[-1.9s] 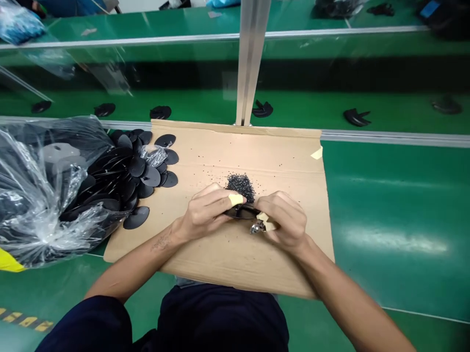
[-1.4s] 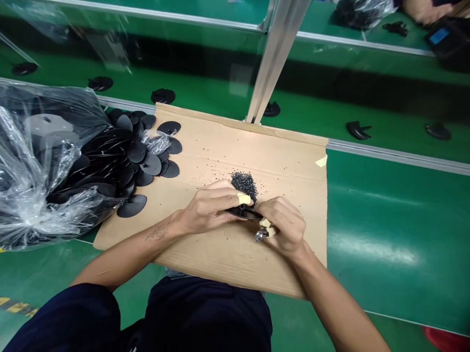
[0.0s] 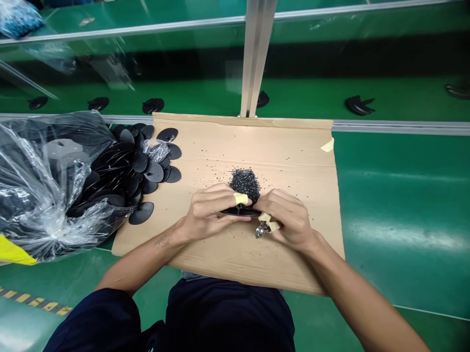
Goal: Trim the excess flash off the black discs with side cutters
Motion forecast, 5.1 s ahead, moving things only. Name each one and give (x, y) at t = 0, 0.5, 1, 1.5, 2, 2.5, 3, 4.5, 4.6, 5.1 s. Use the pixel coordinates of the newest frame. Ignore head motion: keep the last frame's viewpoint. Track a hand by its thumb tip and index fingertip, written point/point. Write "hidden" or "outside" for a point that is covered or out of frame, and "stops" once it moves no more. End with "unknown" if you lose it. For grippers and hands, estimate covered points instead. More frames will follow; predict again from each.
side cutters with yellow handles: (265, 226) (271, 225) (267, 225) (273, 222) (270, 229) (277, 214) (265, 197) (268, 204) (260, 215) (267, 197)
black disc assembly: (242, 211) (244, 207) (244, 211) (245, 209) (239, 222) (242, 202) (240, 200) (241, 195) (242, 197) (243, 200)
left hand: (252, 215)/(255, 203) (251, 213)/(256, 197) (250, 214)/(256, 204) (236, 212)/(252, 206) (248, 219)/(249, 216) (251, 209)/(255, 197) (247, 205)/(251, 195) (241, 195)/(242, 187) (237, 193)/(246, 188) (238, 197)/(247, 194)
right hand: (257, 212)/(251, 214) (262, 211)/(254, 211) (260, 210)/(253, 212) (259, 211)/(255, 213) (256, 217)/(254, 220) (259, 205)/(260, 204) (266, 194)/(259, 192) (262, 197)/(256, 198) (261, 202)/(253, 204) (270, 191)/(261, 188)

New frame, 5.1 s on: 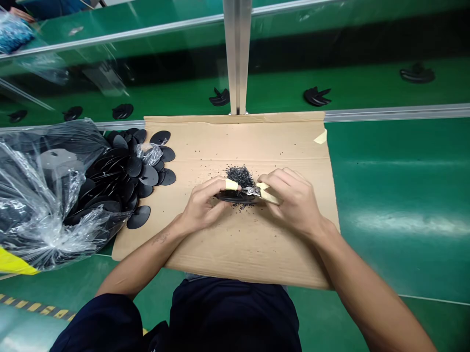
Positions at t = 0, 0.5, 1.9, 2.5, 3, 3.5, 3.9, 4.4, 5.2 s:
side cutters with yellow handles: (261, 193) (260, 195) (261, 185) (256, 193) (280, 183) (273, 182) (278, 181) (276, 184) (270, 189)
black disc assembly: (236, 198) (235, 198) (209, 135) (195, 101) (187, 102) (164, 102) stops
curved black plastic part: (220, 98) (220, 98) (220, 98) (220, 98) (206, 78) (242, 207) (249, 205) (253, 196) (240, 190)
flat black oval disc: hidden hidden hidden hidden hidden hidden (177, 164) (235, 187) (233, 188)
left hand: (231, 194)/(240, 190) (239, 199)/(243, 192) (203, 129)/(207, 136) (209, 91)/(210, 92) (205, 94)/(205, 87) (182, 170)/(184, 171) (175, 159)/(184, 158) (236, 181)/(234, 178) (235, 183)/(235, 167)
right hand: (263, 187)/(255, 184) (267, 184)/(260, 189) (268, 182)/(260, 176) (267, 188)/(260, 184) (267, 178)/(259, 166) (249, 189)/(262, 193) (252, 184)/(261, 187) (253, 183)/(259, 189) (248, 186)/(250, 189)

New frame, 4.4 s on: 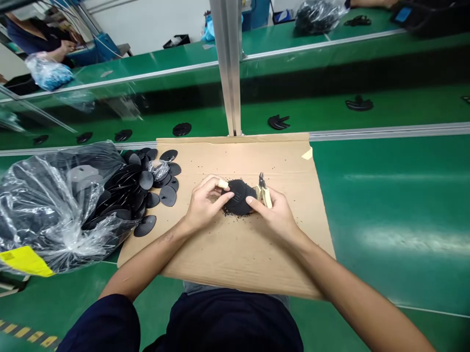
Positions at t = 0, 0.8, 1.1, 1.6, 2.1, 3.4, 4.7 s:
side cutters with yellow handles: (264, 193) (259, 196) (257, 203) (253, 213) (253, 216) (251, 203) (252, 206)
curved black plastic part: (241, 198) (236, 199) (234, 202) (232, 206) (235, 211) (229, 207) (228, 207)
flat black oval disc: (231, 197) (229, 197) (228, 199) (227, 204) (229, 208) (223, 204) (224, 206)
left hand: (231, 190)/(229, 189) (231, 193)/(231, 180) (231, 196)/(234, 190) (237, 207)/(241, 192) (235, 211)/(239, 198) (235, 210)/(235, 200) (235, 210)/(235, 200)
right hand: (244, 192)/(251, 198) (240, 194)/(244, 198) (239, 200)/(242, 195) (244, 205)/(242, 207) (243, 207)/(240, 208) (251, 199)/(243, 196) (256, 204)/(247, 205)

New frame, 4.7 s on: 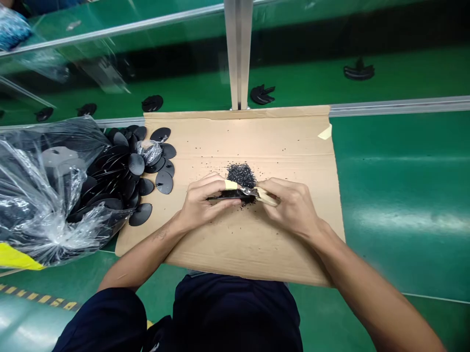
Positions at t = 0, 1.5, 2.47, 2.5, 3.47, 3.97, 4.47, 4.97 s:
side cutters with yellow handles: (261, 195) (262, 191) (261, 188) (261, 188) (262, 197) (260, 198) (258, 200) (289, 172)
curved black plastic part: (234, 197) (238, 194) (241, 199) (241, 199) (244, 181) (202, 99) (185, 97) (185, 97)
curved black plastic part: (262, 95) (262, 95) (262, 95) (262, 95) (262, 95) (262, 95) (248, 132) (237, 163)
flat black oval disc: (229, 197) (233, 194) (236, 199) (236, 199) (240, 181) (201, 99) (184, 98) (184, 98)
left hand: (243, 202)/(242, 189) (233, 194)/(246, 185) (231, 196)/(247, 191) (231, 195)/(248, 190) (244, 170)/(246, 176) (196, 96)/(201, 96) (245, 84)/(240, 81) (232, 152)/(230, 149)
right hand: (265, 192)/(254, 193) (265, 185)/(256, 183) (268, 185)/(257, 182) (267, 185)/(257, 182) (267, 186)/(257, 184) (268, 190)/(257, 183) (268, 193)/(258, 186) (269, 169)/(258, 157)

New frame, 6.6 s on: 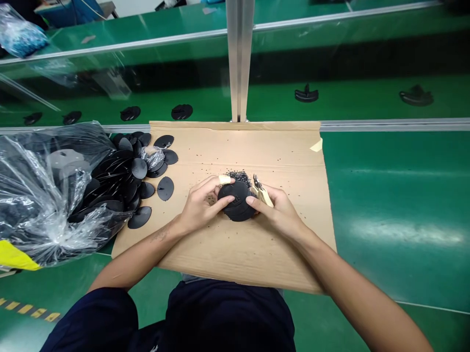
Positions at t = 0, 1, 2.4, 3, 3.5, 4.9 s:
side cutters with yellow handles: (262, 193) (262, 195) (256, 211) (253, 212) (253, 212) (249, 222)
curved black plastic part: (239, 202) (237, 200) (233, 204) (232, 207) (231, 205) (224, 224)
flat black oval disc: (232, 199) (231, 197) (228, 203) (228, 206) (227, 204) (221, 224)
left hand: (233, 197)/(234, 183) (235, 195)/(236, 176) (238, 206)/(243, 192) (235, 206)/(242, 194) (238, 208)/(242, 196) (237, 215)/(236, 215)
right hand: (244, 194)/(247, 197) (243, 195)/(243, 193) (246, 203)/(242, 204) (245, 204)/(240, 205) (245, 205)/(241, 209) (240, 214)/(238, 217)

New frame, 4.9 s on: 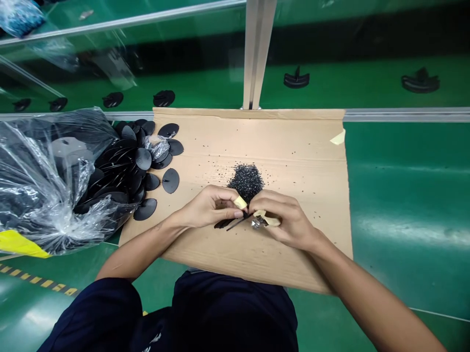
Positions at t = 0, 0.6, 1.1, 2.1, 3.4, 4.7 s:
side cutters with yellow handles: (261, 221) (279, 204) (268, 198) (266, 199) (264, 196) (279, 193)
curved black plastic part: (234, 221) (241, 196) (240, 200) (240, 200) (243, 203) (239, 199)
flat black oval disc: (230, 222) (236, 195) (235, 198) (236, 200) (239, 203) (234, 198)
left hand: (248, 213)/(246, 212) (245, 201)/(250, 192) (243, 202)/(252, 191) (243, 206)/(251, 193) (238, 197)/(250, 193) (230, 193)/(243, 189)
right hand: (251, 212)/(248, 215) (263, 196)/(259, 194) (269, 190)/(260, 186) (271, 191)/(265, 193) (275, 190)/(265, 185) (274, 188)/(265, 187)

